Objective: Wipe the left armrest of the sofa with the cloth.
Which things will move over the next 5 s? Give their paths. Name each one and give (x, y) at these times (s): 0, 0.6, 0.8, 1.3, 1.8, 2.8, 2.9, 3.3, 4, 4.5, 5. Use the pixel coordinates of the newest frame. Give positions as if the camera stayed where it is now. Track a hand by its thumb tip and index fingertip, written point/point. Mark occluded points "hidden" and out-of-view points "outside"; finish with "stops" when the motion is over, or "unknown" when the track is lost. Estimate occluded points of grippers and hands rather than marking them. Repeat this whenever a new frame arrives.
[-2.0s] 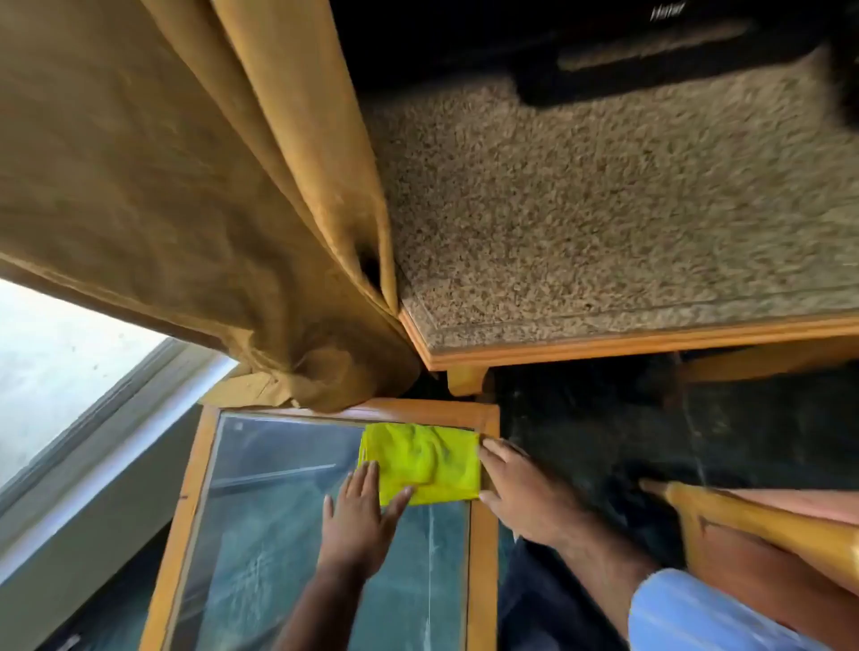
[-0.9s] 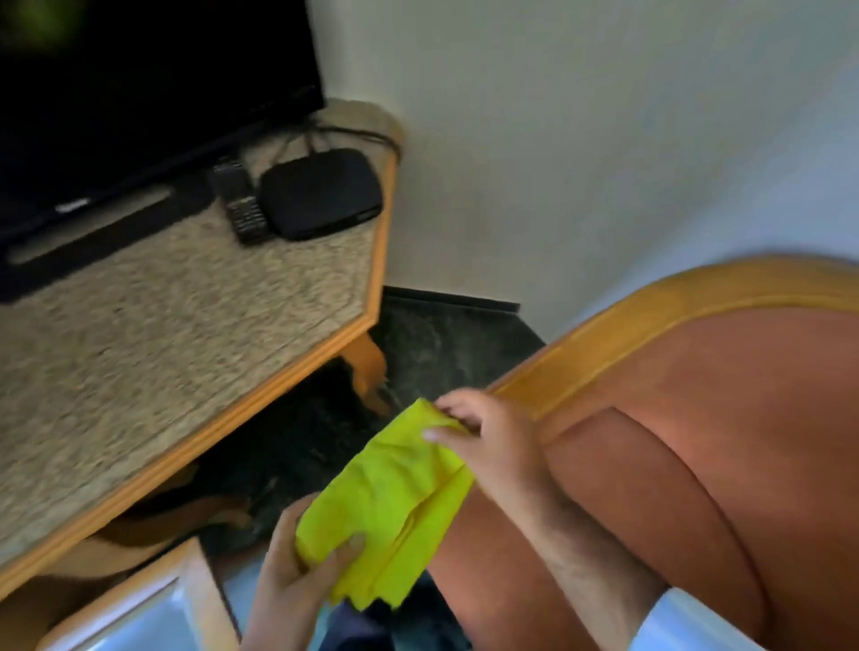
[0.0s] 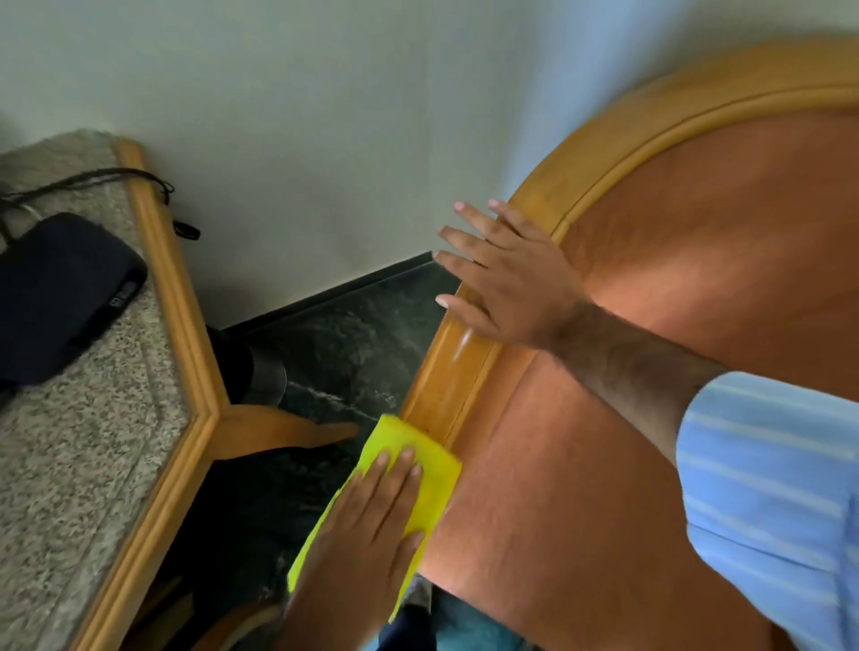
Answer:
yellow cloth: (383, 510) (392, 494) (399, 487) (411, 466) (377, 520) (384, 515) (362, 554) (400, 446) (366, 526) (355, 547) (380, 503)
left hand: (418, 532)/(408, 469) (416, 552)/(389, 472) (397, 550)/(394, 501) (422, 526)/(401, 460) (424, 576)/(402, 491) (436, 578)/(410, 491) (417, 609)/(395, 517) (431, 508)/(406, 437) (417, 563)/(386, 496) (411, 586)/(382, 518) (427, 547)/(401, 481)
right hand: (441, 292)/(448, 250) (453, 286)/(463, 270) (450, 286)/(462, 270) (453, 285)/(461, 268) (453, 284)/(459, 267) (453, 283)/(457, 264) (453, 283)/(457, 263) (453, 285)/(455, 262) (454, 284)/(452, 253) (454, 283)/(449, 251) (453, 286)/(448, 246)

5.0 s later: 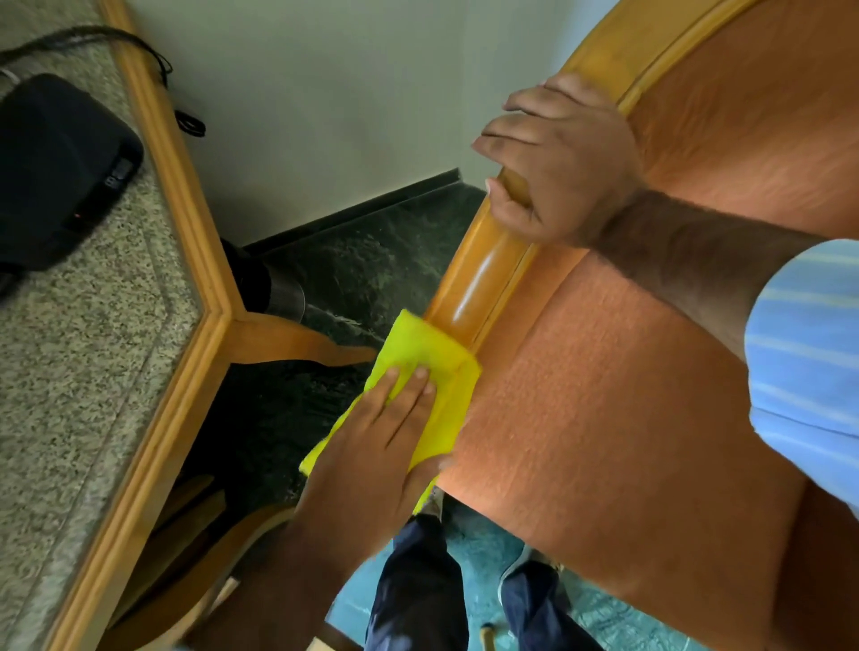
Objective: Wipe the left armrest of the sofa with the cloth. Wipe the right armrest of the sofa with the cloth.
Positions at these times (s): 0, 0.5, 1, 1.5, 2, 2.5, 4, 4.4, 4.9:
yellow cloth: (400, 409) (430, 359) (439, 345) (442, 354) (607, 358) outside outside outside outside
left hand: (448, 454)/(422, 392) (469, 409)/(443, 347) (486, 383)/(459, 324) (406, 351)/(378, 309) (562, 418)/(549, 377) outside outside outside outside
right hand: (490, 176)/(486, 130) (490, 174)/(487, 131) (490, 174)/(485, 131) (508, 209)/(535, 215) (641, 305)/(671, 294) outside outside outside outside

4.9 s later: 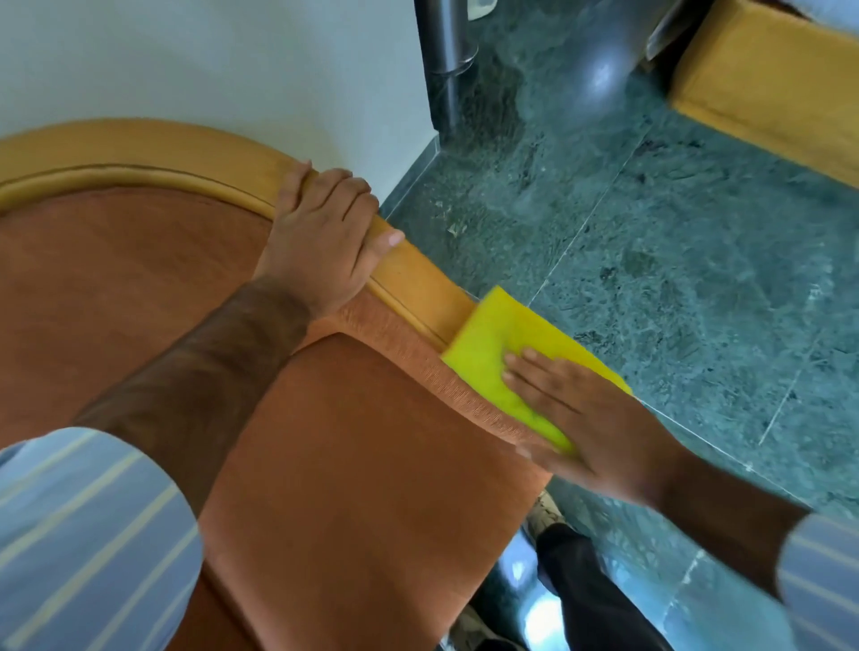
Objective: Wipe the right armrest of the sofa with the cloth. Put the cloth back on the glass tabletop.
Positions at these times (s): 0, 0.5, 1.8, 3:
yellow cloth: (532, 368) (522, 356) (477, 344) outside
left hand: (392, 227)/(361, 206) (390, 225)/(359, 206) (397, 246)/(367, 233) outside
right hand: (523, 445)/(516, 371) (507, 419)/(500, 359) (501, 366)/(510, 305) outside

